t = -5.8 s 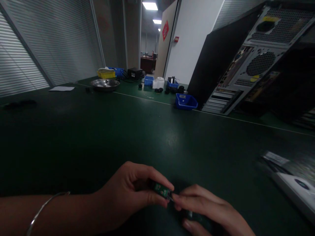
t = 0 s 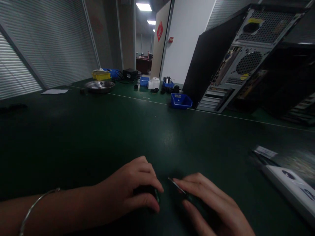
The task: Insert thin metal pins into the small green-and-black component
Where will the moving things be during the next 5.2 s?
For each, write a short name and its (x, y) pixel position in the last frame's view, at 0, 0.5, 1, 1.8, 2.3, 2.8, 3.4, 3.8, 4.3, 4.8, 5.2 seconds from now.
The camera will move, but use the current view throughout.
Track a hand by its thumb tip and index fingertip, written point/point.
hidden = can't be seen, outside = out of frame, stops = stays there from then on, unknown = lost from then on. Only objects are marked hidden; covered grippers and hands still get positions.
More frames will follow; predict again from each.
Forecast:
small green circuit board: (157, 195) (165, 189) (165, 189) (167, 198) (165, 196) (163, 189) (161, 184) (160, 183) (159, 187) (159, 190) (160, 189)
small black plastic housing: (151, 191) (152, 194) (158, 182) (161, 195) (162, 193) (159, 186) (156, 180) (158, 181) (155, 184) (157, 187) (158, 187)
small screwdriver with green-and-black handle: (189, 196) (189, 195) (186, 184) (199, 205) (195, 214) (198, 204) (186, 201) (186, 202) (186, 204) (188, 209) (189, 211)
left hand: (162, 214)/(167, 196) (164, 227)/(161, 188) (159, 197)/(165, 175) (169, 222)/(166, 188) (173, 205)/(170, 190) (167, 205)/(172, 181) (161, 195)/(171, 181) (163, 192)/(170, 182) (162, 196)/(169, 185) (163, 201)/(170, 186) (165, 202)/(171, 187)
right hand: (189, 204)/(174, 186) (188, 203)/(173, 185) (175, 197)/(177, 186) (174, 210)/(187, 206) (172, 210)/(180, 211) (191, 207)/(181, 196) (181, 209)/(167, 196) (183, 208)/(168, 192) (181, 207)/(166, 198) (181, 214)/(166, 203) (182, 216)/(166, 207)

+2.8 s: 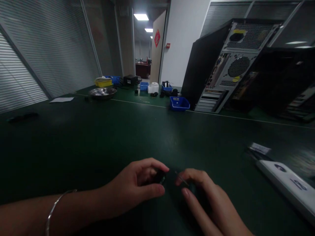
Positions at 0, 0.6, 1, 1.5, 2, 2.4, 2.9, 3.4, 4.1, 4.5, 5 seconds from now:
small green circuit board: (163, 179) (161, 175) (160, 174) (159, 178) (160, 180) (161, 179) (160, 177) (160, 175) (158, 179) (157, 175) (159, 182)
small screwdriver with green-and-black handle: (191, 188) (182, 187) (182, 188) (182, 190) (184, 194) (184, 194) (182, 192) (183, 192) (184, 191) (182, 195) (183, 196)
left hand: (166, 191)/(171, 172) (162, 184)/(169, 172) (163, 182)/(169, 174) (163, 185)/(168, 177) (164, 189)/(169, 177) (165, 190)/(170, 177) (163, 189)/(169, 175) (160, 171)/(171, 170) (163, 199)/(167, 174) (164, 192)/(163, 177) (165, 197)/(164, 182)
right hand: (187, 192)/(178, 182) (179, 195)/(166, 183) (180, 194)/(167, 181) (178, 193)/(166, 185) (179, 199)/(165, 188) (180, 200)/(165, 191) (180, 199)/(167, 188) (180, 198)/(167, 179) (181, 198)/(169, 178) (179, 200)/(161, 184) (179, 198)/(160, 183)

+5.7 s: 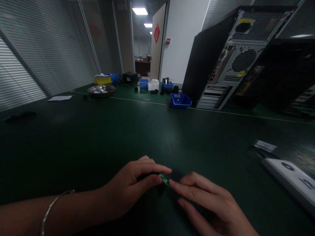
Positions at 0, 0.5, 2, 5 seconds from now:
small green circuit board: (164, 179) (176, 202) (180, 190) (173, 215)
small black plastic housing: (161, 186) hidden hidden (167, 216)
small screwdriver with green-and-black handle: (188, 199) (191, 189) (202, 192) (197, 222)
left hand: (162, 179)/(173, 174) (162, 184)/(169, 175) (170, 193)/(177, 183) (173, 197)/(170, 204)
right hand: (184, 200)/(165, 183) (188, 194)/(173, 180) (184, 193)/(184, 191) (182, 222)/(166, 206)

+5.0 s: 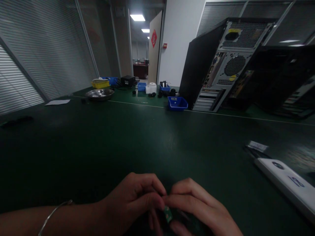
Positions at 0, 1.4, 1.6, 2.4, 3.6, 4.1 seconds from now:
small green circuit board: (168, 214) (166, 222) (169, 209) (165, 198) (165, 199) hidden
small black plastic housing: (161, 215) (156, 204) (162, 199) (159, 191) (160, 194) (164, 192)
small screwdriver with green-and-black handle: (190, 220) hidden (190, 217) (186, 198) stops
left hand: (167, 196)/(165, 204) (169, 215)/(166, 200) (171, 212)/(168, 200) (167, 205)/(168, 192) (167, 208)/(170, 196) (166, 198)/(167, 183)

